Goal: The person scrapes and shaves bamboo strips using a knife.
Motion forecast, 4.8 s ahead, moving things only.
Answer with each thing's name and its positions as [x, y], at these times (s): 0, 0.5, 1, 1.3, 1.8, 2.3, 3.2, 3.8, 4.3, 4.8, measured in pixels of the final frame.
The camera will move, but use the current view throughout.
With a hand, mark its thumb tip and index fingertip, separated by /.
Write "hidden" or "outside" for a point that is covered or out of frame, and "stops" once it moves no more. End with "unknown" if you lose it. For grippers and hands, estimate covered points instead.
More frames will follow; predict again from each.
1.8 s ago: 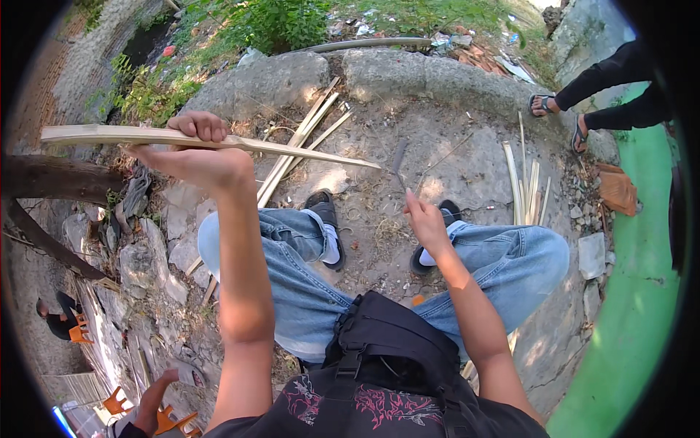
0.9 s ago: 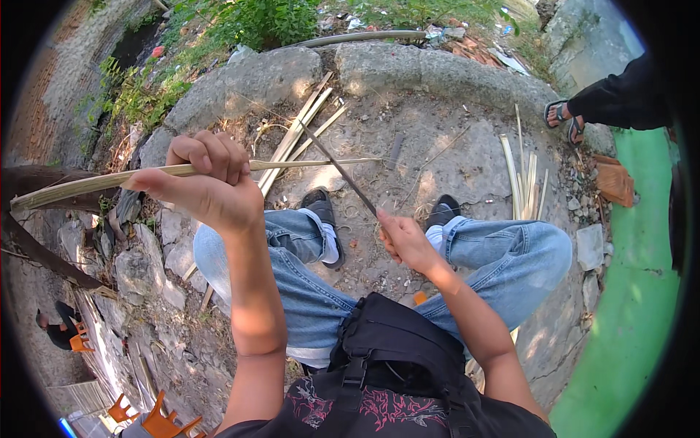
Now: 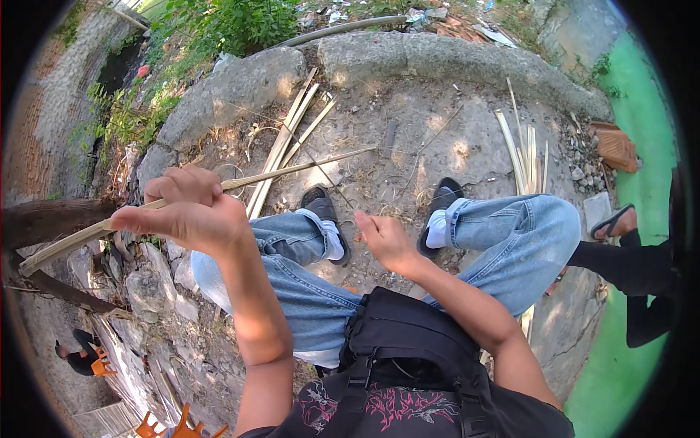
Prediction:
long-bladed knife: [326, 175] [346, 170] [349, 170] [351, 169] [322, 182] [346, 173] [343, 163] [345, 167] [351, 157] [325, 167]
left hand: [111, 229]/[175, 200] [111, 226]/[175, 197] [104, 228]/[168, 198] [105, 230]/[169, 195] [101, 238]/[166, 193] [106, 239]/[169, 191] [103, 233]/[167, 192] [100, 234]/[162, 190] [93, 233]/[158, 187] [93, 238]/[157, 195]
right hand: [360, 210]/[374, 238] [367, 202]/[379, 228] [368, 206]/[380, 231] [370, 203]/[380, 229] [362, 209]/[370, 234] [365, 201]/[375, 227] [365, 197]/[377, 221] [366, 193]/[379, 215] [366, 196]/[375, 214] [360, 191]/[369, 212]

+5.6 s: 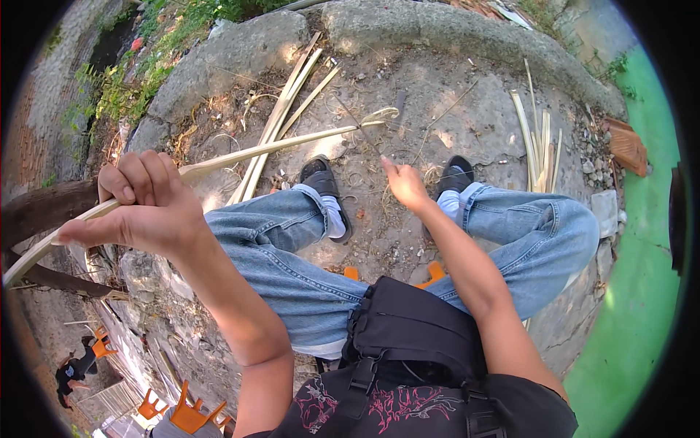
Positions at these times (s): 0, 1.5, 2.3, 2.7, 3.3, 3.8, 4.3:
long bamboo strip: [197, 170] [204, 163] [203, 162] [204, 169] [199, 169] [163, 173] [182, 185]
long-bladed knife: [362, 131] [368, 138] [390, 140] [374, 143] [404, 163] [365, 131] [360, 149]
left hand: [58, 251]/[123, 191] [52, 241]/[114, 196] [56, 231]/[111, 194] [55, 244]/[109, 205] [55, 226]/[112, 206] [63, 258]/[113, 191] [74, 214]/[137, 219]
right hand: [383, 158]/[391, 179] [395, 158]/[402, 176] [402, 158]/[408, 176] [399, 164]/[407, 179] [400, 179]/[412, 177] [383, 181]/[401, 193] [369, 208]/[400, 217]

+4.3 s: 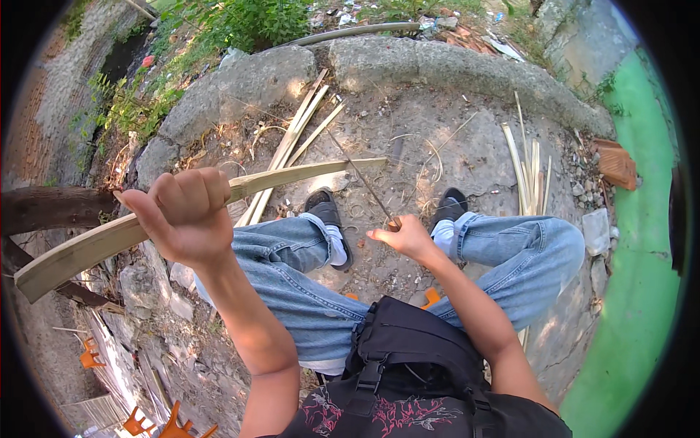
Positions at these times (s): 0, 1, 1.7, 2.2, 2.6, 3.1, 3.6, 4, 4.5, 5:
long bamboo strip: [224, 193] [259, 197] [257, 190] [255, 196] [252, 188] [240, 187] [242, 187] [222, 185] [207, 180] [215, 203]
long-bladed knife: [364, 181] [358, 178] [349, 177] [351, 180] [375, 177] [365, 176] [390, 188] [389, 190] [359, 174] [325, 199]
left hand: [119, 201]/[176, 218] [143, 193]/[195, 236] [136, 175]/[184, 222] [130, 187]/[178, 236] [129, 176]/[172, 222] [120, 182]/[154, 228] [119, 178]/[149, 223] [93, 226]/[149, 206] [110, 198]/[154, 150] [102, 223]/[159, 222]
right hand: [372, 234]/[399, 242] [373, 230]/[382, 237] [369, 229]/[377, 232] [370, 228]/[376, 230] [389, 219]/[394, 220] [386, 211]/[391, 210] [400, 204]/[403, 205] [398, 206]/[403, 207] [374, 228]/[386, 238] [353, 246]/[370, 252]

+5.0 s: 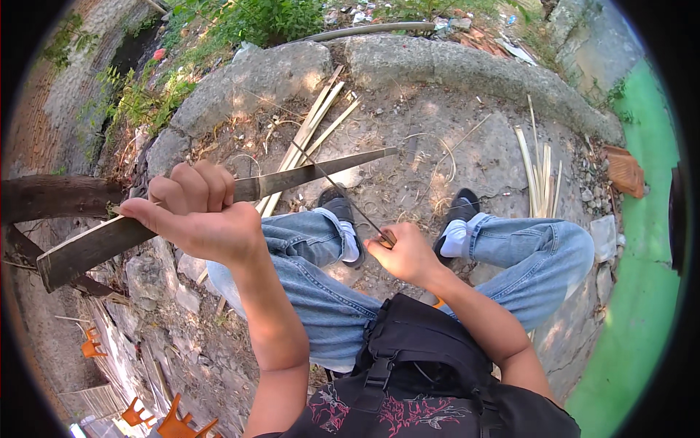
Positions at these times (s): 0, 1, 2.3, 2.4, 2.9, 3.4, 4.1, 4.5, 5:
long bamboo strip: [241, 189] [262, 194] [251, 191] [254, 186] [248, 195] [253, 186] [248, 189] [252, 199] [252, 198]
long-bladed knife: [343, 194] [349, 195] [349, 172] [366, 172] [388, 170] [417, 174] [311, 182] [334, 191] [336, 191]
left hand: [119, 205]/[179, 208] [112, 226]/[181, 220] [110, 213]/[159, 220] [113, 212]/[161, 218] [110, 218]/[152, 227] [108, 214]/[155, 210] [123, 273]/[184, 222] [125, 288]/[188, 237] [121, 289]/[178, 239]
right hand: [370, 240]/[387, 247] [378, 240]/[389, 249] [380, 213]/[388, 219] [385, 209]/[392, 214] [401, 193]/[408, 195] [427, 190]/[431, 189] [366, 243]/[381, 251] [370, 239]/[383, 248] [366, 237]/[377, 244]

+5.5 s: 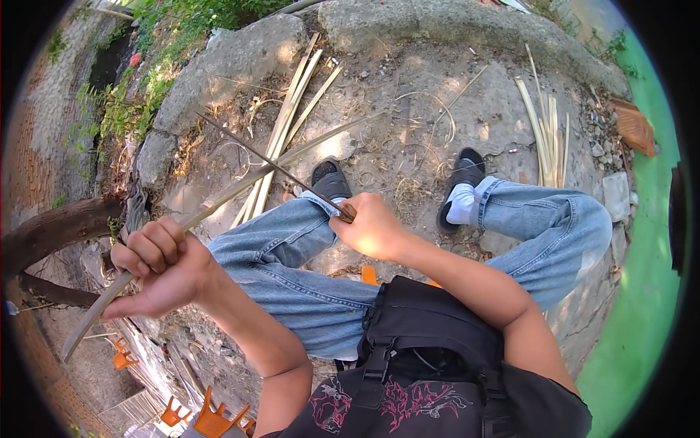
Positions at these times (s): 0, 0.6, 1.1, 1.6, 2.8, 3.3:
long bamboo strip: [208, 210] [205, 223] [219, 203] [216, 202] [248, 182] [257, 172]
long-bladed knife: [284, 172] [289, 170] [359, 151] [327, 151] [378, 130] [398, 133]
left hand: [106, 324]/[143, 272] [114, 339]/[152, 281] [104, 323]/[144, 271] [95, 322]/[131, 277] [83, 303]/[118, 269] [89, 296]/[118, 260]
right hand: [340, 220]/[353, 225] [343, 222]/[363, 231] [370, 193]/[383, 201] [365, 183]/[374, 188] [396, 155]/[404, 158] [400, 151]/[408, 154]

